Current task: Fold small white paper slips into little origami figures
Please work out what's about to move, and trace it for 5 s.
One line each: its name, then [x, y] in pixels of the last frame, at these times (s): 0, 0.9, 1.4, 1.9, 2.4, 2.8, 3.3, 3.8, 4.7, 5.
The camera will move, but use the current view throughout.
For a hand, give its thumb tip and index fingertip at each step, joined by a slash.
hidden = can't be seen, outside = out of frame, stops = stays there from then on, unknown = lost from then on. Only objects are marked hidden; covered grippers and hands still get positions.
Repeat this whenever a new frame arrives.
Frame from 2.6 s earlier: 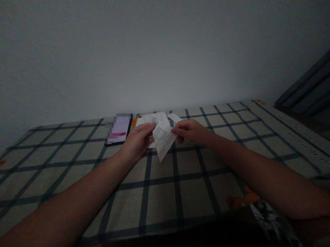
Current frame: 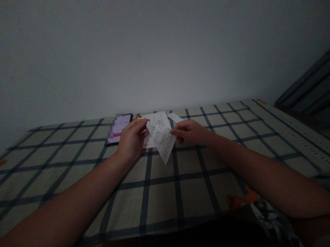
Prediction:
small white printed paper slip: [162, 141] [166, 132] [171, 134] [164, 127] [158, 128] [161, 127] [163, 128] [167, 134] [170, 140] [171, 141]
left hand: [147, 120]/[148, 121] [163, 129]/[163, 133] [164, 129]/[164, 125] [157, 125]/[158, 121] [155, 124]/[157, 117] [159, 129]/[161, 121] [150, 119]/[162, 118] [164, 133]/[165, 129] [161, 129]/[164, 130] [161, 129]/[162, 131]
right hand: [171, 133]/[178, 139] [174, 123]/[177, 131] [171, 127]/[179, 131] [175, 122]/[178, 129] [175, 139]/[168, 129] [175, 134]/[175, 133] [175, 125]/[177, 128] [175, 128]/[174, 128] [172, 134]/[178, 137] [172, 136]/[179, 138]

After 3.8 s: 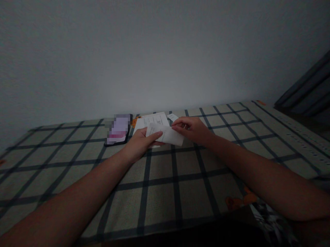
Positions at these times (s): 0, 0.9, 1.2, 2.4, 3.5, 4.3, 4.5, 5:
small white printed paper slip: [166, 134] [170, 141] [170, 142] [165, 132] [165, 141] stops
left hand: [163, 133]/[164, 130] [161, 130]/[163, 131] [160, 130]/[162, 132] [161, 130]/[162, 134] [158, 127]/[159, 129] [158, 127]/[160, 126] [163, 132]/[165, 134] [164, 135]/[164, 138]
right hand: [174, 129]/[173, 128] [171, 135]/[178, 137] [171, 136]/[178, 138] [172, 129]/[176, 134] [171, 135]/[176, 140] [171, 135]/[177, 141] [171, 133]/[177, 140] [173, 127]/[176, 134]

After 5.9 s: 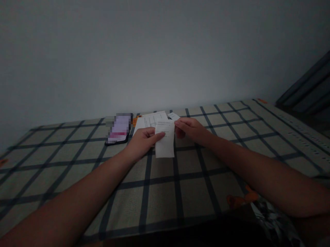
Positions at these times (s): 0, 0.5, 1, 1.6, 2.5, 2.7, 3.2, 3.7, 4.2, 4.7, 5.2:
small white printed paper slip: [165, 139] [166, 132] [165, 129] [166, 125] [164, 121] [163, 118] [162, 122] [168, 129] [166, 130] [168, 135] [169, 135]
left hand: [165, 134]/[166, 135] [164, 132]/[167, 135] [163, 132]/[161, 137] [165, 133]/[164, 140] [165, 131]/[164, 136] [164, 131]/[163, 136] [160, 127]/[163, 132] [165, 133]/[167, 139] [162, 129]/[166, 127] [163, 130]/[164, 122] [166, 134]/[164, 122]
right hand: [174, 123]/[177, 134] [172, 130]/[178, 137] [170, 133]/[177, 139] [172, 128]/[178, 136] [171, 132]/[178, 139] [171, 134]/[177, 141] [171, 138]/[178, 143] [172, 132]/[175, 133] [173, 130]/[171, 125] [176, 127]/[171, 127] [171, 132]/[171, 133]

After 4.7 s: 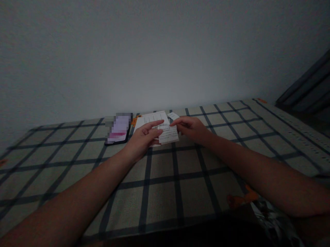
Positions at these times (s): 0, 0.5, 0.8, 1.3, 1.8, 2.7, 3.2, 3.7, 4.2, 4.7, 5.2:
small white printed paper slip: [168, 134] [168, 135] [170, 126] [166, 134] [168, 136] [167, 141] [167, 142] [167, 137] [170, 133] [168, 137] [167, 138]
left hand: [163, 130]/[164, 122] [166, 134]/[164, 122] [166, 132]/[168, 137] [163, 130]/[161, 131] [164, 132]/[164, 134] [164, 136]/[165, 137] [163, 139]/[165, 138] [162, 133]/[164, 134] [167, 136]/[163, 144] [166, 136]/[166, 140] [164, 132]/[163, 135]
right hand: [176, 127]/[171, 127] [171, 132]/[170, 132] [174, 125]/[173, 125] [171, 133]/[174, 134] [171, 129]/[177, 133] [170, 135]/[172, 135] [173, 135]/[172, 134] [173, 132]/[173, 132] [174, 126]/[177, 128] [172, 132]/[175, 134] [171, 132]/[171, 134]

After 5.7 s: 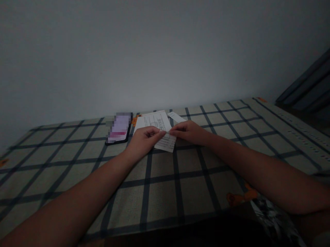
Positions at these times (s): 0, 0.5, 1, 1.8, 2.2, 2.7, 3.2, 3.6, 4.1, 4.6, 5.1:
small white printed paper slip: [166, 142] [167, 141] [169, 143] [166, 138] [166, 139] [171, 145] [172, 141] [172, 140] [170, 140] [165, 133] [166, 128]
left hand: [165, 133]/[163, 138] [164, 133]/[164, 137] [168, 138]/[167, 140] [161, 133]/[161, 135] [163, 134]/[165, 136] [164, 140]/[165, 142] [163, 139]/[168, 136] [164, 138]/[170, 131] [165, 136]/[167, 137] [158, 127]/[159, 133] [157, 125]/[162, 134]
right hand: [170, 134]/[169, 136] [171, 135]/[173, 137] [169, 137]/[170, 136] [176, 133]/[176, 132] [170, 134]/[170, 136] [170, 140]/[172, 142] [172, 137]/[174, 139] [173, 136]/[175, 139] [176, 134]/[175, 136] [177, 132]/[169, 123] [174, 130]/[171, 130]

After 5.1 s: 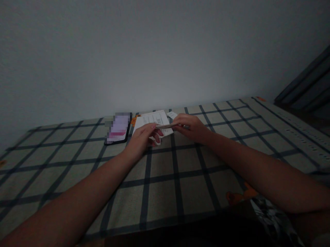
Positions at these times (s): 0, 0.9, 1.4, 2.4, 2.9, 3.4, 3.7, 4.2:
small white printed paper slip: [165, 128] [166, 132] [167, 130] [161, 124] [160, 123] [165, 118] [163, 122] [162, 122]
left hand: [156, 124]/[161, 133] [161, 128]/[161, 133] [163, 128]/[157, 129] [156, 123]/[157, 117] [156, 124]/[156, 117] [154, 120]/[162, 118] [162, 128]/[160, 121] [163, 130]/[161, 123]
right hand: [174, 129]/[171, 130] [172, 127]/[175, 134] [170, 131]/[176, 136] [175, 119]/[179, 126] [177, 124]/[168, 119] [175, 120]/[174, 122] [172, 125]/[173, 125] [173, 126]/[174, 114]

